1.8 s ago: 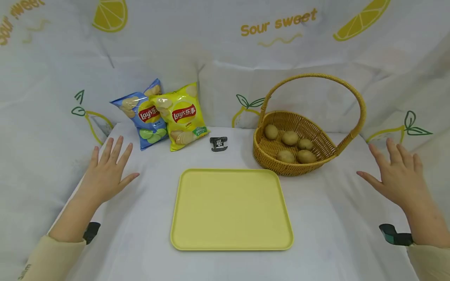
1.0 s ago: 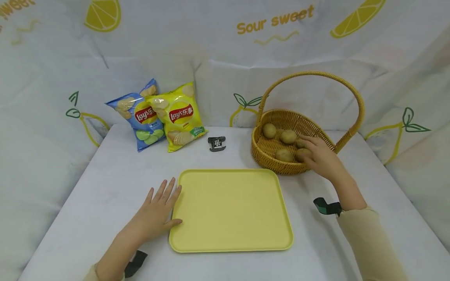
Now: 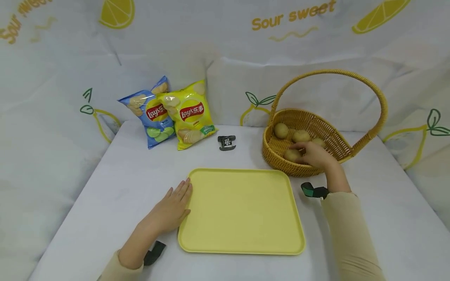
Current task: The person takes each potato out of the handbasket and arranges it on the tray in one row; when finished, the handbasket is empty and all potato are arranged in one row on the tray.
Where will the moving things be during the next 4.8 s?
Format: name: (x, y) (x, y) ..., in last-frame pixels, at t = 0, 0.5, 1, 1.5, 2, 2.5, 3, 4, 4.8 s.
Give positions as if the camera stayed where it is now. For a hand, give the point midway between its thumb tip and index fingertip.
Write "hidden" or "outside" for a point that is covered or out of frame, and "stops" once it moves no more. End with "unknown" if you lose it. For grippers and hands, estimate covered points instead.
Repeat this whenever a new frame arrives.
light brown potato: (292, 155) (293, 148) (288, 144) (257, 151) (217, 169) (203, 174) (200, 175) stops
right hand: (297, 154) (298, 149) (293, 145) (262, 154) (221, 169) (206, 174) (208, 174) (206, 174) (214, 167)

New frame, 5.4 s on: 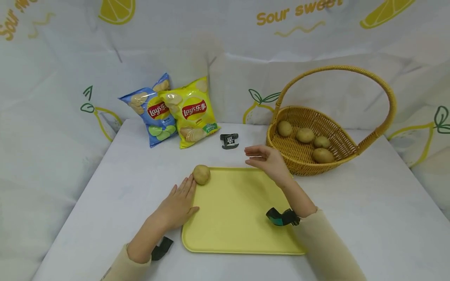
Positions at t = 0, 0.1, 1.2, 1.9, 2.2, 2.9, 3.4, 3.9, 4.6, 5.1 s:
light brown potato: (323, 155) (323, 155) (323, 155) (322, 156) (322, 156) (320, 154) (319, 150) (317, 148) (311, 147) (303, 146)
right hand: (251, 156) (262, 153) (328, 145) (326, 151) (325, 153) (324, 151) (325, 147) (324, 146) (319, 145) (311, 144)

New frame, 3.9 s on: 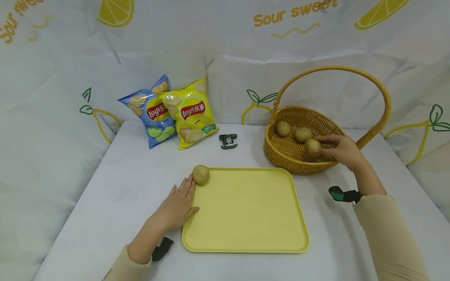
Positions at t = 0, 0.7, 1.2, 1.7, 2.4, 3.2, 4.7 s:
light brown potato: (314, 148) (308, 146) (301, 145) (290, 146) (273, 148) (238, 160) (217, 171)
right hand: (321, 145) (317, 144) (309, 144) (298, 145) (280, 147) (244, 159) (225, 169)

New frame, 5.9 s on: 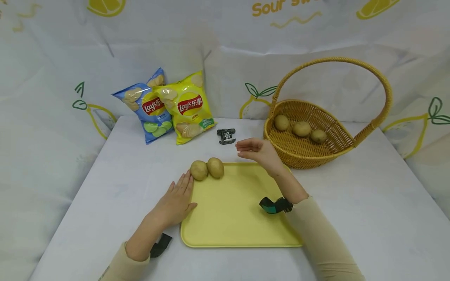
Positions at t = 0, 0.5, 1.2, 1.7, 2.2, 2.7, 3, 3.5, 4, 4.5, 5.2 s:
light brown potato: (318, 136) (318, 136) (318, 136) (318, 136) (318, 136) (316, 136) (316, 137) (310, 140) (309, 141) (311, 132) (299, 129)
right hand: (243, 150) (261, 143) (301, 133) (319, 130) (326, 127) (325, 126) (324, 128) (317, 136) (314, 139) (318, 130) (307, 127)

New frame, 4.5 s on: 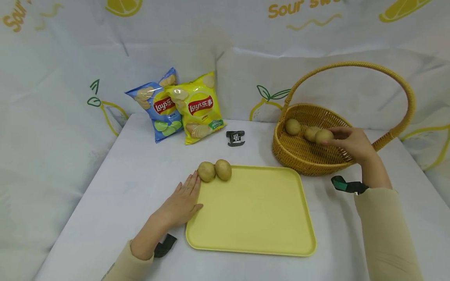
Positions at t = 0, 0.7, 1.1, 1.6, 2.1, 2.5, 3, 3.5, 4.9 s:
light brown potato: (324, 138) (313, 134) (303, 137) (280, 145) (256, 154) (246, 164) (241, 168) stops
right hand: (331, 135) (320, 133) (311, 137) (288, 143) (263, 154) (251, 163) (246, 167) (245, 170) (258, 155)

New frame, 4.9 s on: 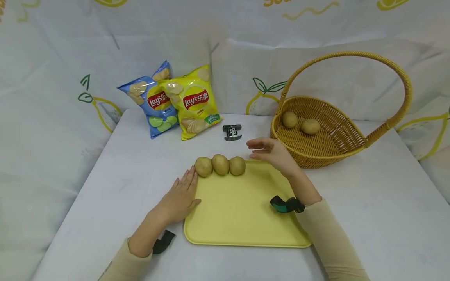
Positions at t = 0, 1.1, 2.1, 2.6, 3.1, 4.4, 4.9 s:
light brown potato: (310, 126) (310, 126) (310, 126) (307, 131) (306, 135) (299, 128) (294, 129)
right hand: (255, 150) (309, 120) (324, 118) (314, 126) (311, 131) (307, 126) (302, 127)

